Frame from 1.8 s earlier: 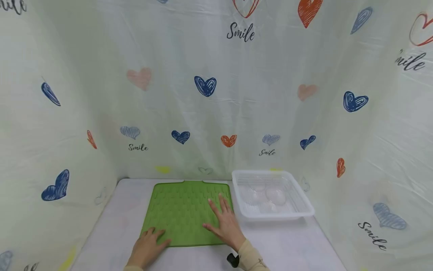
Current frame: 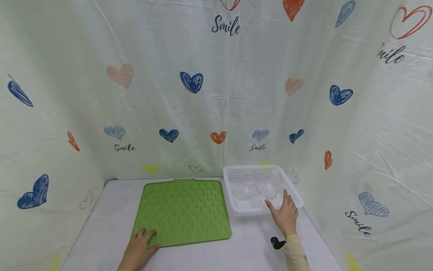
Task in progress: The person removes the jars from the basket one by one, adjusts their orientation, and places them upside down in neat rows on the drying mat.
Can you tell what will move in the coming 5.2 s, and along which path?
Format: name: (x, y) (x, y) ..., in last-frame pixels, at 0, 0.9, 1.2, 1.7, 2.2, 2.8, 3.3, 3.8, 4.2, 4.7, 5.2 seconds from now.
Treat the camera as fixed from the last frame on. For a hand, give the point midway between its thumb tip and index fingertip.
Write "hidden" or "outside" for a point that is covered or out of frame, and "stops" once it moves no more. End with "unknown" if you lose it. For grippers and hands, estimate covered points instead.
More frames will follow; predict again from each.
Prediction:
clear plastic jar: (265, 196) (264, 195) (264, 195) (264, 194) (265, 193) (266, 188) (261, 185) (249, 182) (234, 183) (222, 188) (216, 190)
right hand: (275, 198) (267, 195) (267, 195) (266, 195) (266, 194) (268, 188) (261, 183) (247, 180) (231, 183) (218, 188) (209, 193)

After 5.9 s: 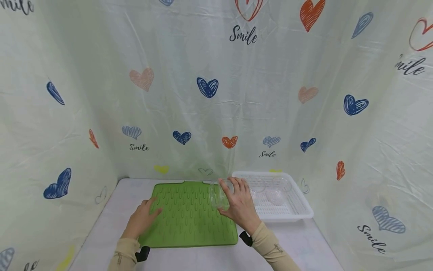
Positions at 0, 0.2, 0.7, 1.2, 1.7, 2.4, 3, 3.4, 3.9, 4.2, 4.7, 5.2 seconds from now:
clear plastic jar: (225, 195) (224, 195) (225, 195) (224, 196) (220, 196) (217, 195) (212, 194) (211, 195) (211, 196) (211, 196) (207, 192) (195, 185)
left hand: (156, 205) (160, 196) (191, 185) (210, 191) (212, 194) (208, 194) (195, 191) (194, 192) (194, 193) (192, 194) (169, 208) (155, 247)

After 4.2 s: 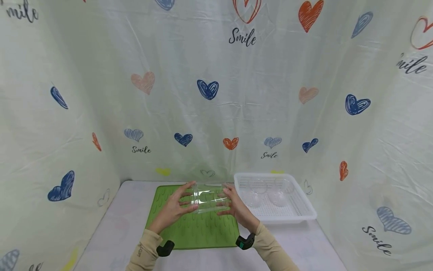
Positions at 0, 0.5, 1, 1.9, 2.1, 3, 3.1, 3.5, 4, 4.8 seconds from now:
clear plastic jar: (212, 197) (209, 194) (196, 187) (172, 190) (170, 190) stops
left hand: (193, 196) (170, 210) (157, 248) (156, 251) (156, 251) (156, 250) (155, 250) (156, 248) (157, 247) (159, 246)
right hand: (221, 188) (220, 185) (205, 180) (170, 186) (168, 189) (165, 190) (165, 190) (163, 190) (170, 192) (232, 199)

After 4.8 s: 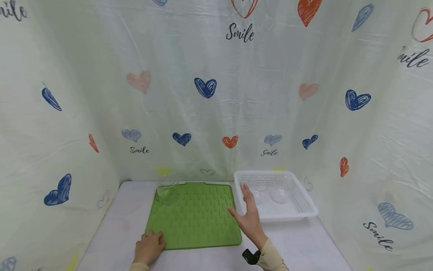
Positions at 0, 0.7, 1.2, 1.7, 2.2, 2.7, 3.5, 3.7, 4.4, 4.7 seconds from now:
right hand: (233, 198) (273, 195) (271, 189) (270, 181) (264, 182) (262, 185) (259, 188) (259, 188) (261, 184) (260, 180)

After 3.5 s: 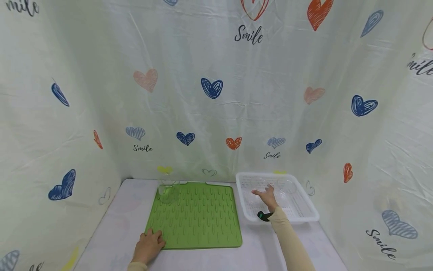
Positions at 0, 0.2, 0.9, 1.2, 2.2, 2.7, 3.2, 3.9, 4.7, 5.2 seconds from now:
clear plastic jar: (259, 193) (259, 192) (262, 189) (261, 187) (246, 188) (236, 194) (233, 196) (230, 197) stops
left hand: (158, 246) (158, 246) (159, 247) (158, 247) (159, 246) (159, 246) (162, 227) (195, 187) (218, 197) (217, 197)
right hand: (261, 190) (261, 190) (264, 186) (263, 183) (243, 187) (228, 195) (223, 198) (219, 200) (218, 204) (217, 204)

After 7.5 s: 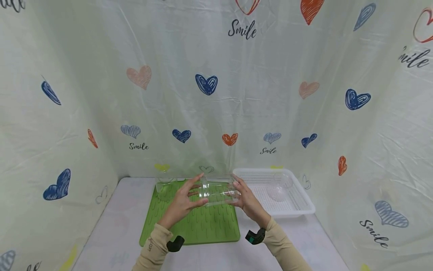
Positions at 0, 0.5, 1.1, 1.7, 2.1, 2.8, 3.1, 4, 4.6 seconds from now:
clear plastic jar: (219, 190) (219, 189) (221, 183) (214, 177) (206, 175) (194, 184) stops
left hand: (202, 189) (200, 189) (171, 220) (163, 241) stops
right hand: (231, 179) (231, 179) (234, 175) (224, 169) (209, 168) (193, 179) (190, 184) (193, 184) (200, 177)

